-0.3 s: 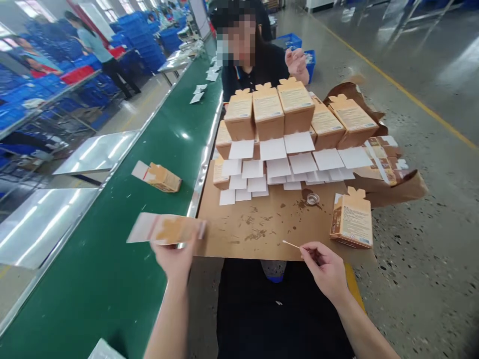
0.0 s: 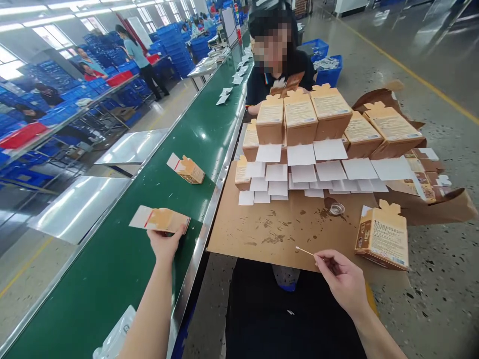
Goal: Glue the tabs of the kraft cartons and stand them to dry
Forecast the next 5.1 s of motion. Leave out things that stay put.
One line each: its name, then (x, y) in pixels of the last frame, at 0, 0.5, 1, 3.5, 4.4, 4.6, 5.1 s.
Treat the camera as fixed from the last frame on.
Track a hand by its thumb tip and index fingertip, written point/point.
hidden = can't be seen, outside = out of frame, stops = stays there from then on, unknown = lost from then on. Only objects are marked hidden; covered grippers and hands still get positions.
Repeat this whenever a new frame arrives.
cotton swab: (307, 252) (301, 249) (300, 245) (305, 258) (337, 208) (338, 208) (285, 237)
kraft carton: (165, 220) (228, 117) stops
kraft carton: (242, 174) (242, 174) (237, 169) (219, 136) stops
kraft carton: (251, 142) (251, 142) (251, 142) (251, 142) (237, 191) (232, 206) (252, 213)
left hand: (184, 223)/(158, 224) (182, 221)/(153, 225) (242, 175)/(238, 177) (190, 201)/(159, 200) unknown
right hand: (313, 256)/(312, 262) (310, 249)/(308, 257) (309, 247)/(304, 251) (313, 259)/(306, 261) (342, 208)/(343, 216) (336, 206)/(343, 216) (294, 241)/(291, 249)

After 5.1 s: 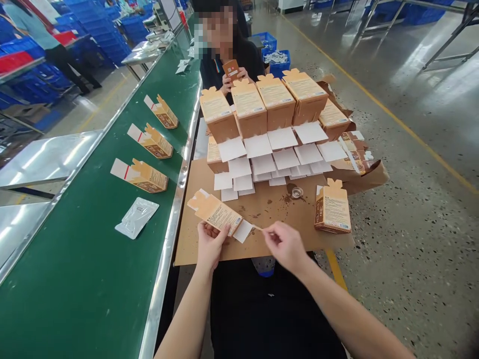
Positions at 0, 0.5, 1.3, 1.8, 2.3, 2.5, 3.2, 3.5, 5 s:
cotton swab: (258, 228) (262, 229) (280, 228) (281, 231) (285, 230) (281, 236) (264, 233) (279, 235) (289, 232)
kraft carton: (217, 213) (222, 220) (128, 237) (110, 215) stops
kraft carton: (215, 155) (215, 155) (215, 155) (215, 155) (207, 187) (202, 204) (225, 220) (235, 229) (140, 193)
kraft carton: hidden hidden hidden hidden hidden (221, 169) (221, 169) (221, 169) (198, 162)
left hand: (227, 223)/(211, 221) (237, 230)/(217, 220) (167, 233)/(140, 236) (176, 208)/(163, 205) unknown
right hand: (266, 230)/(265, 237) (267, 232)/(265, 240) (284, 230)/(283, 238) (285, 232)/(284, 241) (289, 231)/(288, 240) (285, 236)/(283, 246) (268, 235)/(268, 245) (282, 237)/(282, 247) (295, 235)/(292, 243)

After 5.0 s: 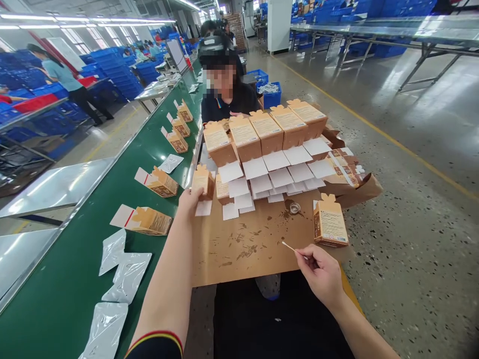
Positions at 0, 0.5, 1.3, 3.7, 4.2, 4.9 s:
cotton swab: (290, 247) (256, 264) (274, 253) (295, 254) (301, 251) (300, 243)
kraft carton: (201, 183) (213, 236) (227, 250) (150, 235) (142, 228) (167, 187)
left hand: (205, 187)/(197, 187) (229, 247)/(217, 236) (244, 258)/(217, 251) (183, 234)/(150, 234) (168, 228)/(116, 232) (205, 189)/(196, 188)
right hand: (297, 250)/(295, 259) (264, 265)/(263, 276) (278, 255)/(279, 266) (298, 257)/(303, 267) (305, 254)/(308, 263) (310, 247)/(308, 255)

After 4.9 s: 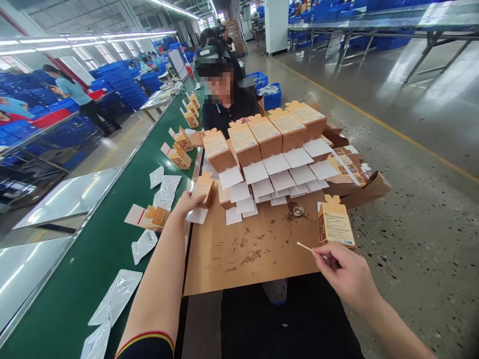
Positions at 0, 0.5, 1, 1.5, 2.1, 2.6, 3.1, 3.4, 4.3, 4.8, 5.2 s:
cotton swab: (306, 247) (302, 207) (256, 265) (275, 252) (285, 262) (287, 254) (286, 257) (287, 254) (277, 252) (284, 263) (289, 261)
kraft carton: (203, 190) (200, 242) (218, 242) (231, 250) (138, 290) (140, 250) stops
kraft carton: hidden (209, 192) (209, 192) (209, 192) (209, 192) (209, 192) (201, 216) (194, 238) (237, 246) (201, 254) (144, 277)
left hand: (209, 194)/(200, 193) (212, 245)/(205, 235) (234, 244)/(222, 237) (247, 254)/(225, 248) (178, 271)/(141, 292) (167, 268)/(121, 283) unknown
right hand: (317, 251)/(314, 259) (302, 207)/(310, 215) (260, 264)/(259, 276) (279, 256)/(278, 265) (291, 262)/(294, 274) (293, 258)/(294, 268) (293, 259)/(293, 269) (292, 257)/(290, 266) (282, 256)/(281, 265) (289, 264)/(290, 277) (293, 263)/(296, 275)

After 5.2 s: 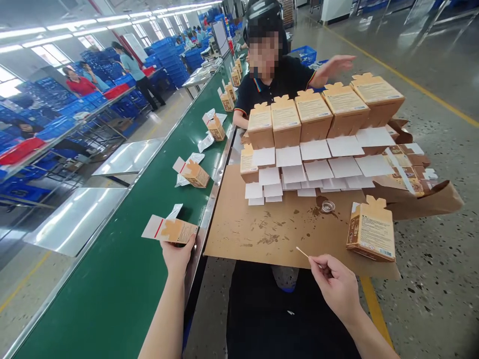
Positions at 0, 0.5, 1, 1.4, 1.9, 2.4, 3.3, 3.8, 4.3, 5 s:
cotton swab: (305, 253) (317, 251) (338, 232) (330, 205) (277, 247) (289, 248) (301, 254) (301, 251) (305, 255) (278, 245)
kraft carton: (176, 230) (211, 134) stops
kraft carton: (249, 164) (249, 164) (245, 160) (236, 210) (247, 215) (256, 227) (170, 224) (191, 183) stops
kraft carton: hidden hidden hidden hidden hidden hidden hidden (248, 160) (234, 165) (248, 220)
left hand: (194, 232)/(173, 234) (197, 222)/(185, 222) (241, 167)/(242, 169) (237, 220)/(236, 211) (255, 228)/(245, 220) (264, 242)/(246, 226) (187, 224)/(158, 225) (231, 186)/(229, 186) (235, 171)/(237, 170) (257, 232)/(243, 222)
right hand: (309, 257)/(310, 269) (323, 256)/(321, 267) (349, 241)/(342, 245) (330, 206)/(335, 215) (283, 250)/(280, 257) (295, 253)/(292, 262) (309, 258)/(305, 269) (310, 257)/(307, 267) (314, 261)/(309, 271) (282, 249)/(278, 259)

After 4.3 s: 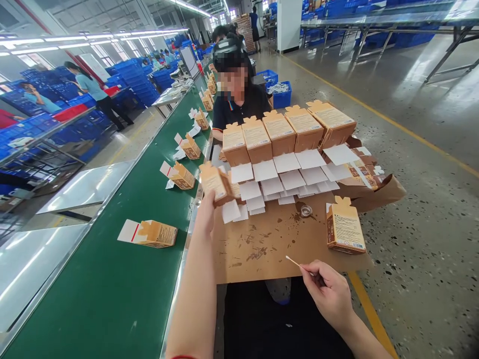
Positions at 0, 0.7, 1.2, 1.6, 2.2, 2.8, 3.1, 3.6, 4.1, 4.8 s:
cotton swab: (294, 262) (268, 258) (287, 269) (296, 265) (296, 260) (298, 258) (311, 216) (313, 211) (271, 263) (289, 262)
kraft carton: (214, 183) (234, 238) (247, 248) (144, 261) (141, 235) stops
kraft carton: (233, 190) (233, 190) (233, 190) (233, 190) (233, 190) (224, 217) (218, 234) (235, 232) (238, 231) (250, 246)
left hand: (216, 189)/(218, 188) (246, 249)/(230, 240) (256, 257)/(236, 252) (179, 254)/(149, 265) (167, 248)/(135, 258) unknown
right hand: (303, 267)/(301, 278) (272, 261)/(271, 273) (294, 272)/(294, 287) (301, 268)/(303, 281) (303, 265)/(306, 278) (306, 263)/(304, 272) (316, 225)/(316, 233) (311, 216)/(311, 223) (275, 263)/(273, 274) (296, 265)/(296, 277)

